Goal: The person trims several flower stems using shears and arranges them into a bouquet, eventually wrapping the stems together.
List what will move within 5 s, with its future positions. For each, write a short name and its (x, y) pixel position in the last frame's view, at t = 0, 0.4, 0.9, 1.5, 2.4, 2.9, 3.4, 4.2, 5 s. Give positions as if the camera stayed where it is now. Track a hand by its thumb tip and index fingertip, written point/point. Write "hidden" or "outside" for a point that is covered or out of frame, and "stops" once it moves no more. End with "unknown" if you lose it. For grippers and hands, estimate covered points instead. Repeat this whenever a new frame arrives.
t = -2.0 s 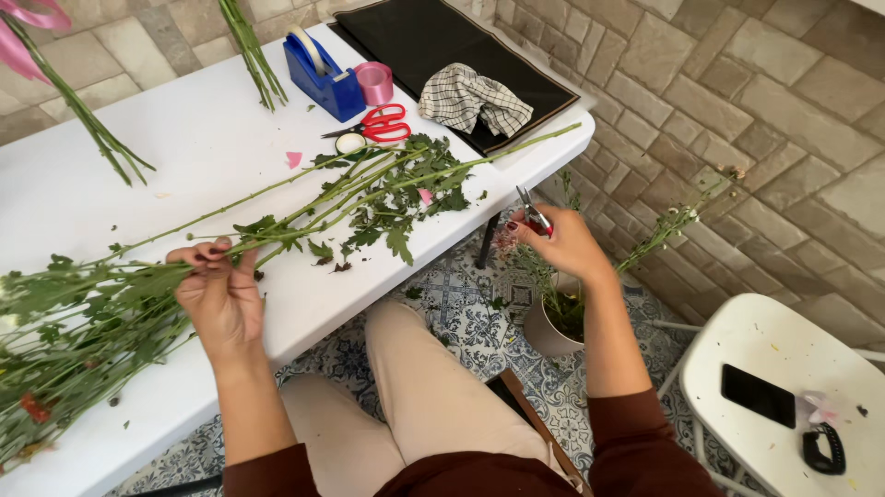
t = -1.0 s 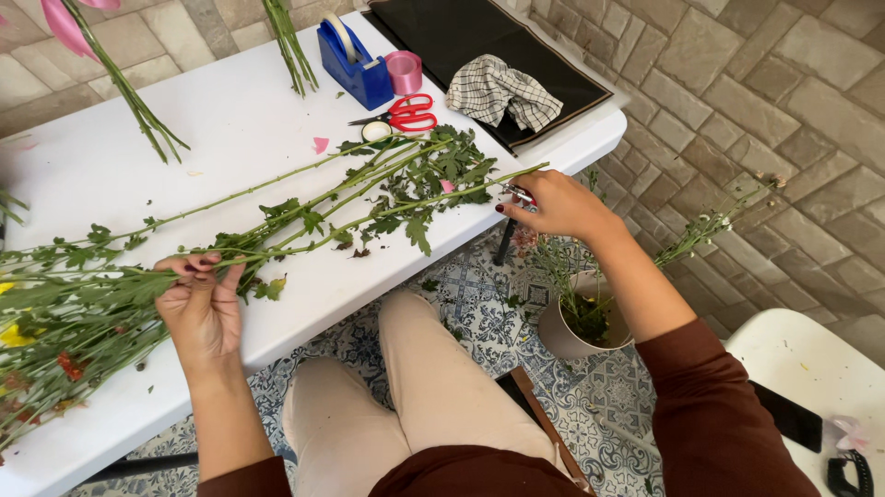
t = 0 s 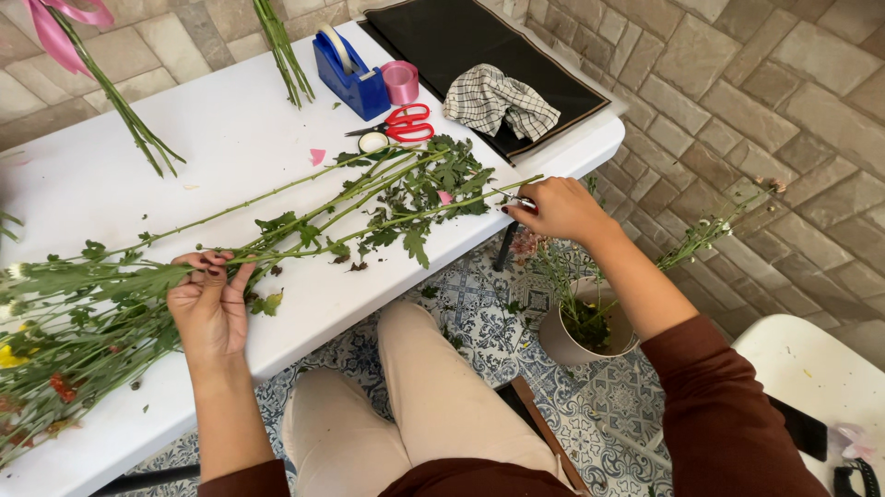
red-handled pruning shears: (521, 203) (514, 204) (463, 199) (332, 153) (275, 143) (287, 182) (293, 216) (356, 135) (544, 206)
white flower stem with small blooms: (263, 257) (255, 259) (248, 244) (184, 229) (174, 195) (200, 213) stops
yellow flower stem: hidden hidden hidden (237, 257) (237, 257) (237, 257) (241, 257) (168, 131) (340, 222)
left hand: (214, 262)/(205, 268) (220, 263)/(211, 266) (220, 251)/(203, 255) outside outside (56, 359)/(67, 343) (161, 352)/(173, 339) (179, 294)/(152, 271) (313, 223)/(303, 217)
right hand: (512, 212)/(528, 212) (506, 211)/(531, 215) (456, 205)/(432, 181) (329, 161)/(311, 157) (279, 153)/(266, 149) (288, 199)/(272, 190) (299, 221)/(282, 219) (340, 141)/(326, 137) (527, 206)/(508, 197)

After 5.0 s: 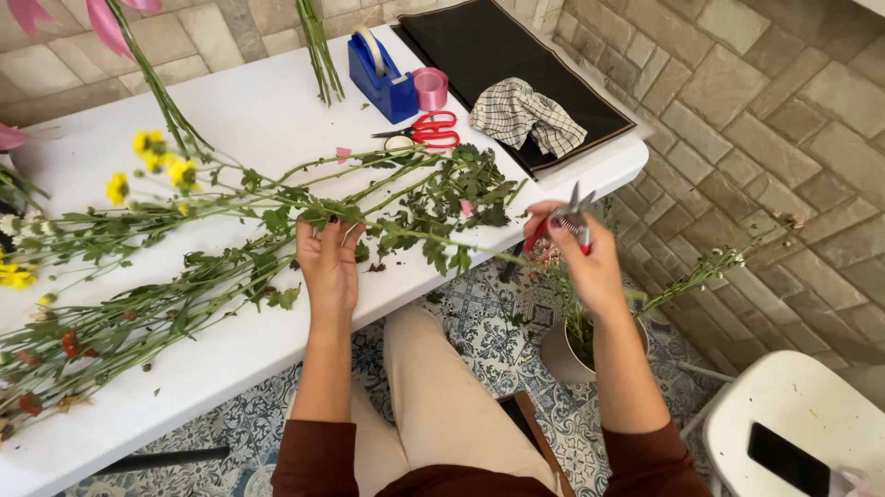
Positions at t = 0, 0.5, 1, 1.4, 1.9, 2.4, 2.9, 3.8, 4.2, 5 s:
red-handled pruning shears: (568, 222) (586, 257) (470, 248) (471, 245) (485, 252) (475, 241) (477, 233) (444, 243) (468, 235) (468, 240)
yellow flower stem: (359, 221) (349, 213) (367, 222) (373, 224) (360, 230) (353, 220) (340, 215) (350, 238) (351, 226) (357, 229)
left hand: (335, 219)/(325, 213) (322, 227)/(308, 220) (327, 239)/(308, 227) (331, 240)/(313, 228) (336, 242)/(321, 229) (335, 234)/(318, 228) (335, 238)/(321, 232) (348, 246)/(332, 251) (338, 238)/(321, 228) (341, 240)/(324, 229)
right hand: (552, 221)/(532, 211) (578, 256)/(554, 246) (476, 234)/(446, 249) (476, 232)/(445, 251) (520, 211)/(466, 250) (501, 213)/(461, 237) (478, 194)/(458, 234) (458, 201)/(431, 246) (485, 201)/(439, 238) (471, 209)/(437, 244)

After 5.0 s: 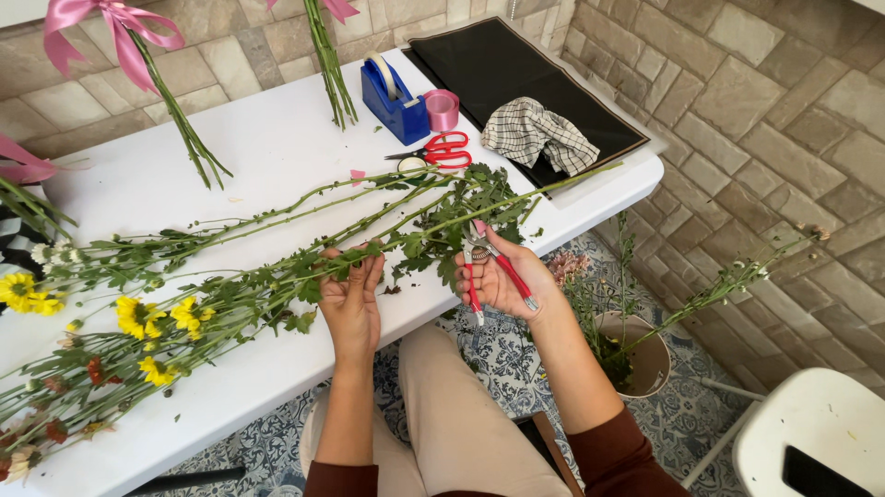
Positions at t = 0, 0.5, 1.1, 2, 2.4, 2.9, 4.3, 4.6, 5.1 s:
red-handled pruning shears: (484, 260) (485, 257) (482, 256) (438, 281) (437, 278) (441, 271) (444, 281) (470, 253) (592, 242)
yellow flower stem: (373, 250) (367, 253) (365, 248) (383, 243) (386, 241) (383, 243) (377, 282) (369, 259) (333, 265)
left hand: (358, 262)/(341, 252) (358, 263)/(344, 257) (358, 261)/(344, 253) (357, 263)/(338, 249) (356, 262)/(339, 249) (364, 267)/(349, 253) (366, 264)/(367, 278) (357, 262)/(352, 264) (303, 279)/(287, 273)
right hand: (486, 229)/(453, 264) (486, 227)/(456, 262) (502, 219)/(454, 263) (450, 245)/(423, 283) (448, 243)/(416, 281) (458, 239)/(432, 278) (451, 241)/(432, 289) (488, 222)/(440, 251) (565, 255)/(572, 258)

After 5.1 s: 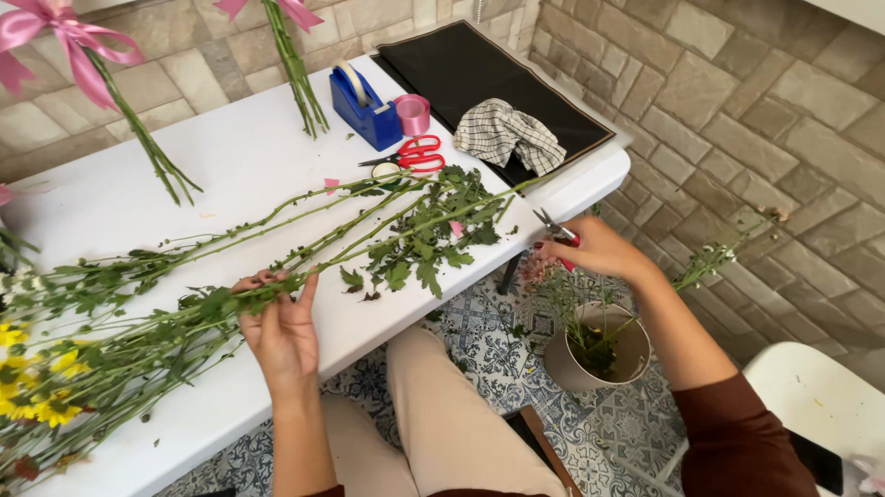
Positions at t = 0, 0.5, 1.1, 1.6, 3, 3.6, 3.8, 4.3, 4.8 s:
red-handled pruning shears: (560, 237) (561, 223) (553, 217) (560, 211) (421, 198) (333, 175) (336, 157) (374, 209) (327, 224)
yellow flower stem: (304, 276) (295, 285) (294, 283) (293, 283) (206, 243) (225, 217) stops
left hand: (273, 293)/(257, 288) (275, 305)/(248, 295) (274, 302)/(253, 289) (265, 303)/(246, 292) (200, 255)/(178, 245) (213, 317)/(207, 289) (241, 323)/(230, 296) (228, 317)/(230, 291) (244, 339)/(244, 316)
right hand: (535, 251)/(543, 254) (545, 237)/(544, 232) (539, 231)/(557, 233) (544, 226)/(568, 230) (425, 207)/(390, 180) (354, 177)/(333, 169) (344, 169)/(331, 153) (371, 221)/(350, 209) (333, 230)/(310, 226)

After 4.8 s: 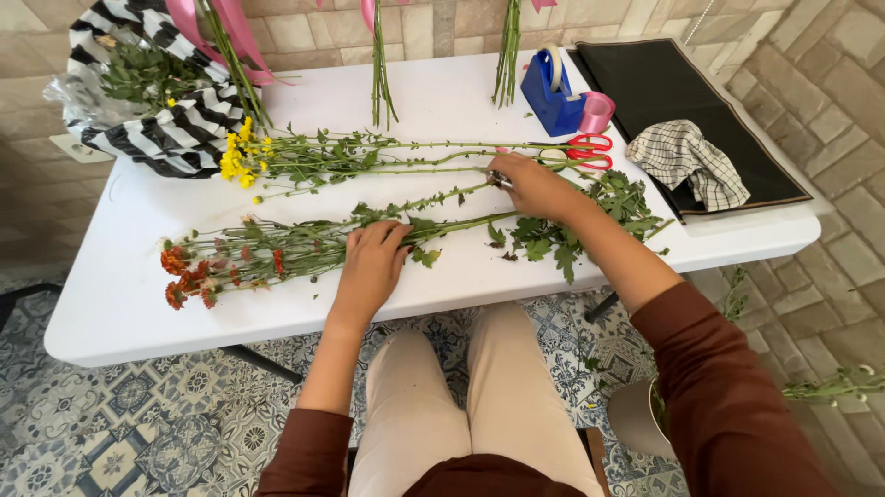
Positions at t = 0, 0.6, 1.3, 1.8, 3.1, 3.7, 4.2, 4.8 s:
red-handled pruning shears: (501, 181) (627, 143) (772, 272) (599, 250) (614, 252) (587, 247) (580, 243) (581, 242)
white flower stem with round buds: (415, 206) (452, 121) (541, 186) (550, 195) (550, 199) (557, 200) (564, 204) (565, 209)
left hand: (405, 248)/(412, 230) (430, 213)/(410, 179) (509, 184)/(514, 184) (504, 190)/(510, 189) (508, 188)/(513, 191) (498, 191)/(500, 190) stops
right hand: (503, 188)/(486, 177) (620, 148)/(610, 133) (744, 251)/(754, 231) (615, 236)/(578, 243) (659, 238)/(586, 242) (620, 221)/(558, 244) (604, 219)/(559, 243) (603, 219)/(559, 246)

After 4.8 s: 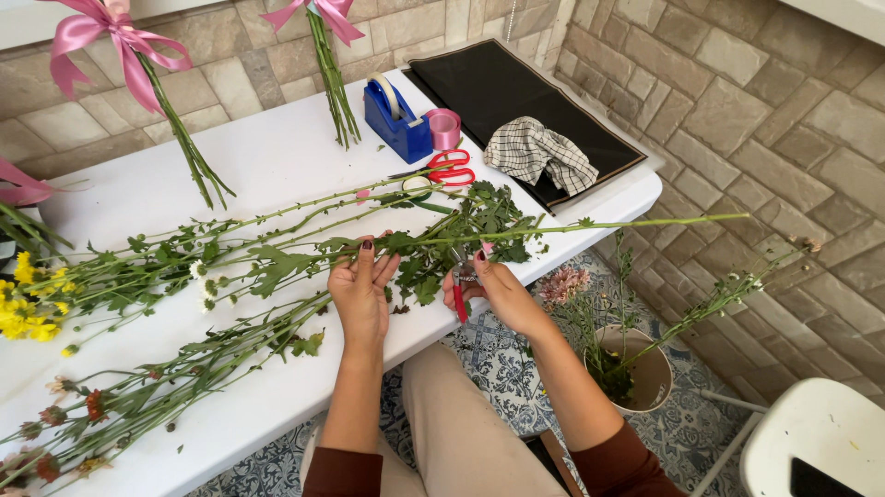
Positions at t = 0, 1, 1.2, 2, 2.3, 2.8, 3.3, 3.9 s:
red-handled pruning shears: (463, 279) (480, 282) (472, 262) (448, 286) (451, 288) (557, 276) (599, 262) (554, 245)
white flower stem with round buds: (442, 242) (436, 243) (423, 240) (417, 245) (411, 254) (417, 249) (418, 248) (429, 239)
left hand: (367, 247)/(370, 245) (376, 246)/(379, 243) (372, 247)/(372, 242) (386, 250)/(389, 251) (384, 252)/(371, 259) (368, 259)/(354, 274) (365, 259)/(350, 272) (360, 259)/(350, 267)
right hand: (474, 251)/(444, 288) (486, 239)/(466, 284) (489, 236)/(454, 268) (458, 255)/(422, 289) (466, 257)/(427, 294) (576, 247)/(531, 274) (586, 264)/(575, 273) (562, 241)/(528, 245)

